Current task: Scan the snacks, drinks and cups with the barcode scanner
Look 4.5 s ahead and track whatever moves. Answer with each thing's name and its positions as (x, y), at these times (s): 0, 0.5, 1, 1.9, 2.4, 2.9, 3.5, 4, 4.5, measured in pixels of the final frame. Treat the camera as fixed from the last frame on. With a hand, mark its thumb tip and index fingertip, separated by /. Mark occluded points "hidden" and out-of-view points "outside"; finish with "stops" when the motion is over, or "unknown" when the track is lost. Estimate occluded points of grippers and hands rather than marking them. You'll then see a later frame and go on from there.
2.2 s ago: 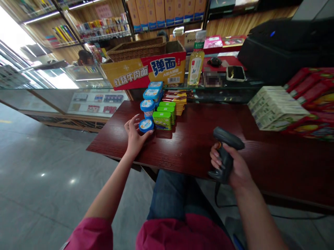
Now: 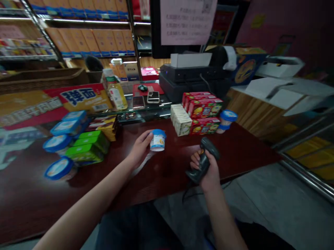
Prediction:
black handheld barcode scanner: (205, 158) (133, 173) (136, 171) (134, 170) (135, 171) (134, 171) (136, 174) (135, 177) (137, 175)
blue-lidded snack cup: (158, 140) (122, 150) (123, 148) (123, 146) (125, 147) (124, 145) (116, 150) (28, 172) (46, 166)
left hand: (155, 133)/(158, 131) (112, 142)/(124, 138) (113, 141)/(128, 141) (118, 144)/(124, 142) (115, 142)/(129, 140) (117, 141)/(130, 145) (110, 152)/(117, 144) (42, 172)/(19, 167) (59, 166)/(34, 162)
right hand: (204, 151)/(202, 154) (128, 168)/(127, 176) (133, 166)/(131, 172) (130, 167)/(130, 174) (131, 167)/(130, 173) (130, 168)/(130, 174) (130, 170)/(132, 175) (127, 173)/(132, 174) (131, 170)/(134, 173)

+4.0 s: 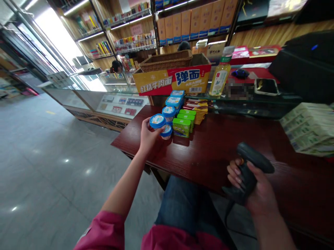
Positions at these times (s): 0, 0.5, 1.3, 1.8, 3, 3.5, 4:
black handheld barcode scanner: (249, 171) (250, 170) outside outside outside (246, 166) (245, 165)
blue-lidded snack cup: outside outside outside outside (300, 150) (216, 135) (218, 135)
left hand: (165, 127)/(153, 119) (169, 127)/(157, 118) (253, 172)/(270, 166) outside (319, 142)/(311, 139) (224, 138)/(221, 130) (220, 134)/(222, 129)
right hand: (242, 163)/(239, 165) (244, 162)/(240, 165) outside outside outside (240, 157)/(232, 161) (238, 158)/(232, 163)

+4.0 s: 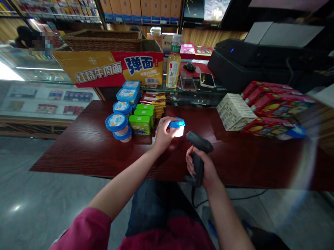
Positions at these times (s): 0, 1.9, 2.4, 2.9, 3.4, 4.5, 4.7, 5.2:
black handheld barcode scanner: (198, 154) hidden (200, 154) (292, 171) (319, 167) (273, 166) (215, 150) (207, 147)
blue-lidded snack cup: (177, 128) (121, 100) (119, 97) stops
blue-lidded snack cup: (293, 133) (293, 133) (293, 133) (293, 133) (301, 133) (215, 130) (187, 125) (183, 121)
left hand: (178, 127)/(179, 122) (120, 106)/(122, 95) (99, 102)/(102, 92) (183, 137)/(189, 134) (300, 144)/(325, 133) (220, 131)/(222, 123) (189, 123)/(190, 117) (182, 118)/(183, 114)

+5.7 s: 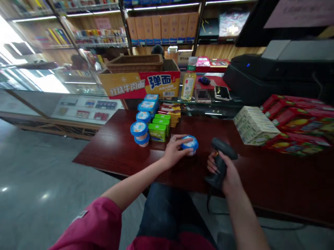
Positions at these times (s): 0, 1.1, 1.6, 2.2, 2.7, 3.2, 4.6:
black handheld barcode scanner: (221, 160) (216, 161) (217, 159) (315, 186) outside outside (249, 169)
blue-lidded snack cup: (189, 145) (137, 114) stops
long red snack box: (308, 122) (308, 122) (308, 122) (308, 122) (312, 120) outside (210, 138)
left hand: (192, 149)/(192, 139) (138, 116)/(138, 111) (132, 112)/(134, 106) (231, 137)/(253, 125) (305, 124)/(323, 104) (325, 136)/outside (198, 144)/(209, 135)
right hand: (216, 152)/(214, 156) (209, 152)/(212, 154) (214, 150)/(212, 154) (318, 174)/(303, 176) outside outside (245, 160)/(236, 163)

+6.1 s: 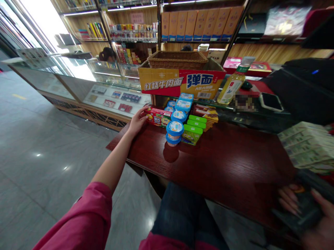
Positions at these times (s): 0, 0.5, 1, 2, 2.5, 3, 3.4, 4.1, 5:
black handheld barcode scanner: hidden hidden (311, 202) outside outside (306, 197) (308, 200) (312, 203) (312, 201)
long red snack box: hidden hidden hidden outside outside (254, 148) (253, 150) (190, 166) (156, 122)
left hand: (150, 117)/(149, 108) (157, 122)/(151, 105) (156, 123)/(142, 108) outside outside (238, 152)/(254, 151) (238, 153)/(253, 153) (169, 169)/(174, 163) (150, 125)/(148, 114)

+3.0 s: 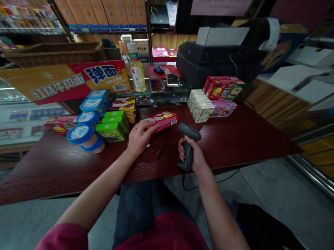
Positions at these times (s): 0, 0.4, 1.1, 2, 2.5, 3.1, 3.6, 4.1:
black handheld barcode scanner: (188, 144) (190, 145) (190, 146) (191, 145) (191, 144) (238, 138) (247, 139) (254, 145)
long red snack box: (159, 123) (161, 124) (96, 169) (70, 135) (63, 133) stops
long pink snack box: (223, 109) (223, 109) (223, 109) (223, 109) (223, 109) (223, 109) (226, 108) (237, 123)
left hand: (150, 131)/(158, 126) (152, 132)/(160, 127) (74, 185)/(63, 180) (60, 142)/(51, 131) (53, 146)/(23, 130) (198, 132)/(205, 121) (217, 113)/(226, 98) (225, 126)/(234, 122)

